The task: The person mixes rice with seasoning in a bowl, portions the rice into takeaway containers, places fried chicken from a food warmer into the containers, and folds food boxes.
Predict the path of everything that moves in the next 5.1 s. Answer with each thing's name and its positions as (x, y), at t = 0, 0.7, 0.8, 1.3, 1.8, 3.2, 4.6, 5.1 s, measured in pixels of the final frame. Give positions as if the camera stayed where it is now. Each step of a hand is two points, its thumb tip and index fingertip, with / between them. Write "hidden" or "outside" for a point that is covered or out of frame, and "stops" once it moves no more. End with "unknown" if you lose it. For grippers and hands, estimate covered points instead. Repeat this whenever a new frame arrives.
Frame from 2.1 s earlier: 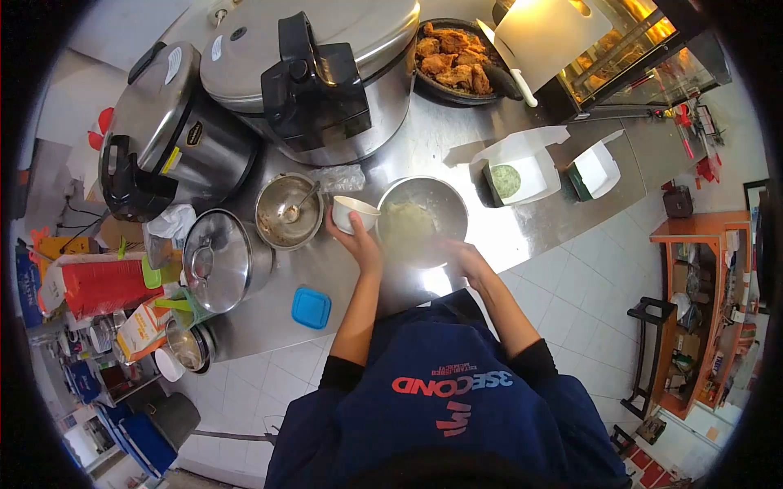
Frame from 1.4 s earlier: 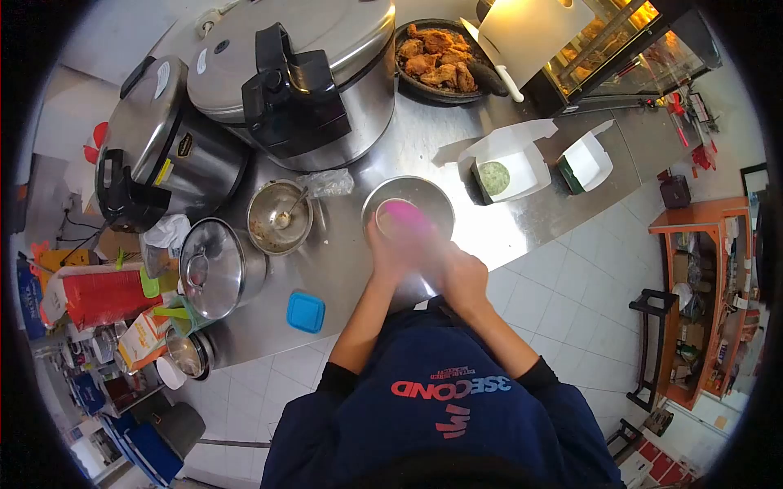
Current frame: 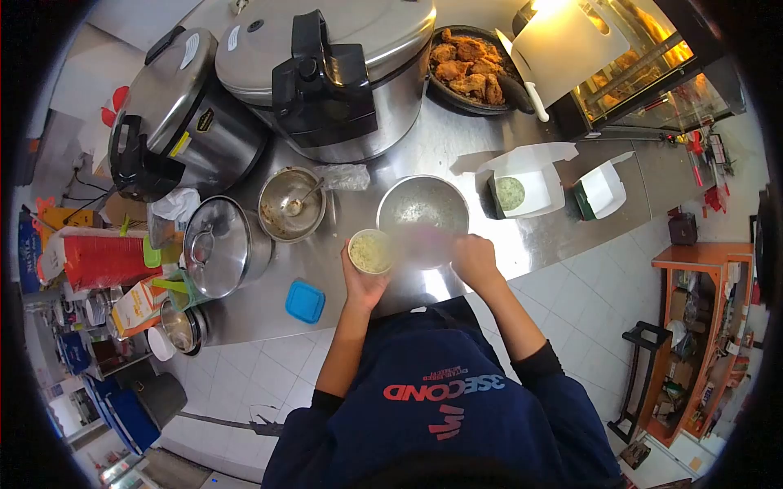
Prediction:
small white bowl: (371, 252) (384, 258) (387, 258) (374, 253) (421, 210) (418, 233) (403, 248) (374, 246)
pink rice paddle: (427, 241) (430, 246) (427, 243) (423, 231) (425, 220) (454, 225) (436, 226) (419, 206)
left hand: (344, 242)/(376, 237) (358, 248)/(386, 242) (359, 246)/(387, 240) (346, 245)/(371, 239) (396, 196)/(424, 196) (391, 224)/(421, 220) (374, 236)/(408, 231) (343, 239)/(371, 229)
right hand: (458, 249)/(443, 228) (446, 266)/(446, 259) (437, 261)/(437, 252) (435, 244)/(427, 243) (449, 259)/(451, 233) (478, 228)/(465, 210) (465, 240)/(457, 238) (450, 244)/(446, 222)

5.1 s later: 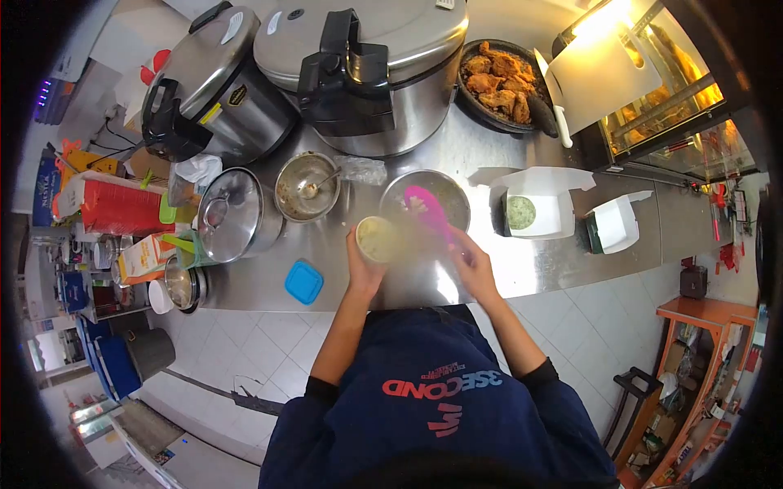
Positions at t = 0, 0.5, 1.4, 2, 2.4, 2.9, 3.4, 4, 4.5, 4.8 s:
small white bowl: (377, 240) (406, 213) (395, 226) (638, 243) (648, 233) (660, 221) (456, 227) (381, 191) stops
pink rice paddle: (427, 209) (408, 202) (396, 217) stops
small blue-lidded container: (303, 281) (303, 281) (303, 281) (303, 281) (303, 281) (303, 281) (303, 281) (303, 285) (177, 252) (180, 241)
left hand: (348, 227)/(377, 223) (374, 196)/(407, 191) (357, 220)/(397, 210) (583, 258)/(576, 265) (594, 231)/(581, 225) (594, 250)/(585, 250) (323, 292)/(298, 309) (307, 277)/(270, 282) (186, 249)/(154, 242) (191, 243)/(162, 234)
right hand: (448, 250)/(448, 229) (433, 248)/(438, 244) (407, 273)/(438, 221) (651, 245)/(635, 233) (596, 244)/(603, 223) (657, 221)/(658, 212) (490, 211)/(470, 220) (447, 216)/(451, 212) (457, 239)/(451, 241) (496, 234)/(488, 237)

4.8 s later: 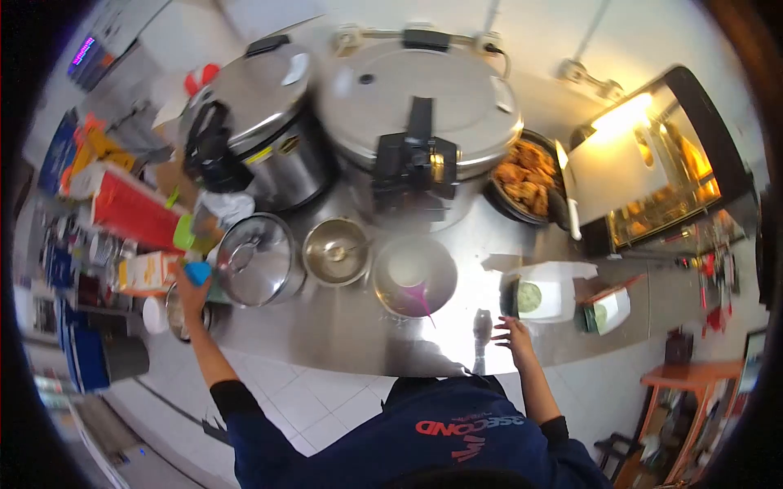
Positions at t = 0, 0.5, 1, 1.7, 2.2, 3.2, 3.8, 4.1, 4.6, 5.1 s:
small blue-lidded container: (197, 273) (204, 293) stops
white takeaway box: (542, 295) (542, 295) (545, 296) (598, 291) (603, 285) stops
white takeaway box: (606, 309) (609, 308) (616, 304) (622, 290) (640, 286) stops
left hand: (207, 277)/(177, 259) (306, 211)/(267, 199) (522, 296)/(509, 286) (586, 301)/(574, 293) (387, 226)/(376, 229) (577, 311)/(572, 296) (660, 297)/(662, 291) (668, 297)/(666, 289) (672, 316)/(675, 318) (677, 310)/(678, 317)
right hand: (508, 318)/(499, 319) (576, 305)/(586, 301) (602, 315)/(595, 319) (643, 307)/(641, 309) (636, 290)/(636, 282) (599, 301)/(599, 297) (678, 300)/(676, 300) (682, 319)/(674, 316) (679, 287)/(674, 286) (681, 294)/(674, 286)

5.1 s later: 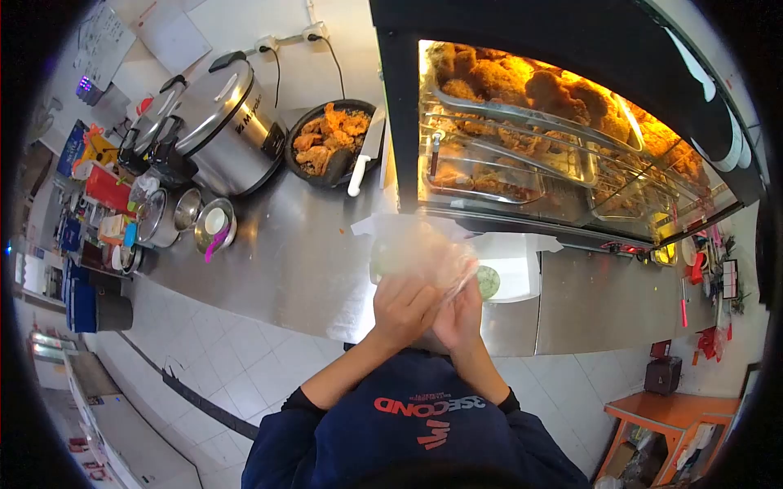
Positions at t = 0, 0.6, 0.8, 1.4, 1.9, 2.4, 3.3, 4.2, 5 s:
sliding glass warmer door: (514, 141) (514, 141) (514, 141) (514, 141) (514, 141) (514, 141) (569, 176) (650, 195) (650, 195)
metal tray of fried chicken: (483, 174) (483, 174) (483, 174) (483, 174) (483, 174) (483, 174) (483, 174) (486, 182) (503, 201)
left hand: (439, 291)/(426, 303) (505, 349)/(492, 356) (520, 348)/(513, 352) (633, 95)/(650, 58) (665, 91)/(680, 92) (666, 112)/(680, 100) (541, 184)/(508, 168) (478, 272)/(473, 261) (375, 303)/(367, 299)
right hand: (466, 264)/(443, 247) (562, 297)/(518, 248) (583, 298)/(544, 244) (555, 264)/(551, 266) (546, 276)/(552, 276) (540, 277)/(541, 278) (547, 270)/(549, 273) (489, 195)/(485, 193) (466, 208)/(464, 205)

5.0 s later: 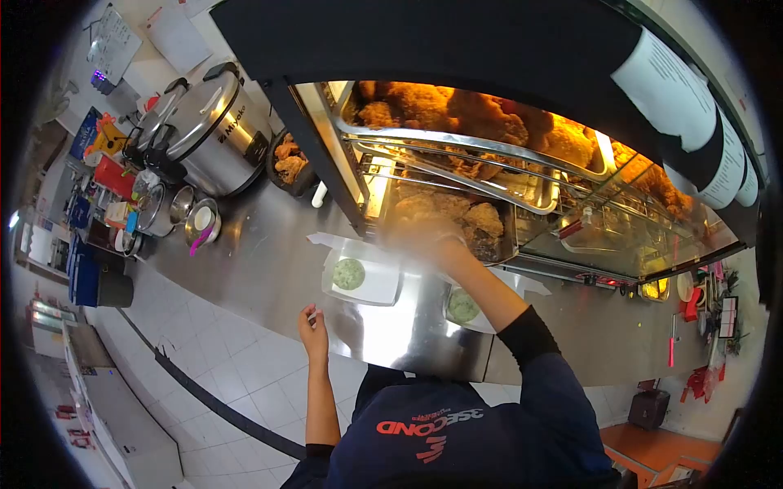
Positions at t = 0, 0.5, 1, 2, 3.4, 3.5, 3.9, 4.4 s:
metal tray of fried chicken: (449, 224) (430, 219) (430, 219) (430, 219) (452, 221) (455, 218) (444, 195) (411, 185)
fried chicken piece: (450, 210) (427, 222) (376, 291) (379, 280) hidden hidden hidden hidden
fried chicken piece: hidden hidden hidden (484, 177) (505, 313) (504, 309) (469, 302) (469, 302)
left hand: (318, 311)/(313, 306) (301, 294)/(299, 288) (298, 275)/(298, 271) (302, 283)/(305, 280) (448, 236)/(458, 259) (453, 231)/(461, 253) (442, 214)/(453, 221) (259, 262)/(267, 266)
right hand: (405, 229)/(408, 226) (440, 209)/(432, 212) (367, 292)/(377, 284) (471, 179)/(502, 172) (509, 305)/(511, 297) (499, 305)/(503, 296) (479, 305)/(486, 297) (284, 188)/(292, 168)

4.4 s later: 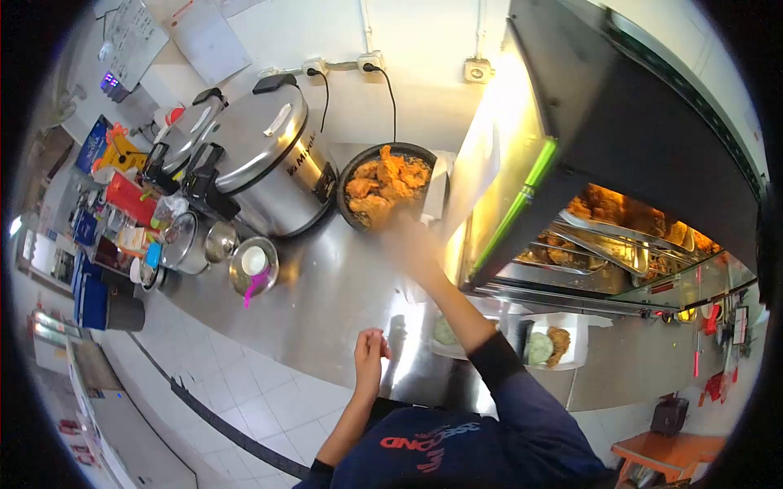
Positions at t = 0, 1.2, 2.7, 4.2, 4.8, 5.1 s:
white takeaway box: (458, 333) (459, 327) (466, 332) (476, 334) stops
black stone pestle: hidden (492, 326) (502, 336) (585, 339) (577, 350) (570, 343)
left hand: (376, 333)/(383, 335) (426, 303)/(423, 298) (429, 301)/(423, 292) (535, 365)/(540, 359) (534, 360)/(541, 354) (525, 358)/(530, 352)
right hand: (391, 241)/(398, 217) (479, 333)/(495, 318) (500, 349)/(505, 331) (582, 361)/(585, 334) (578, 360)/(579, 337) (572, 356)/(579, 332)

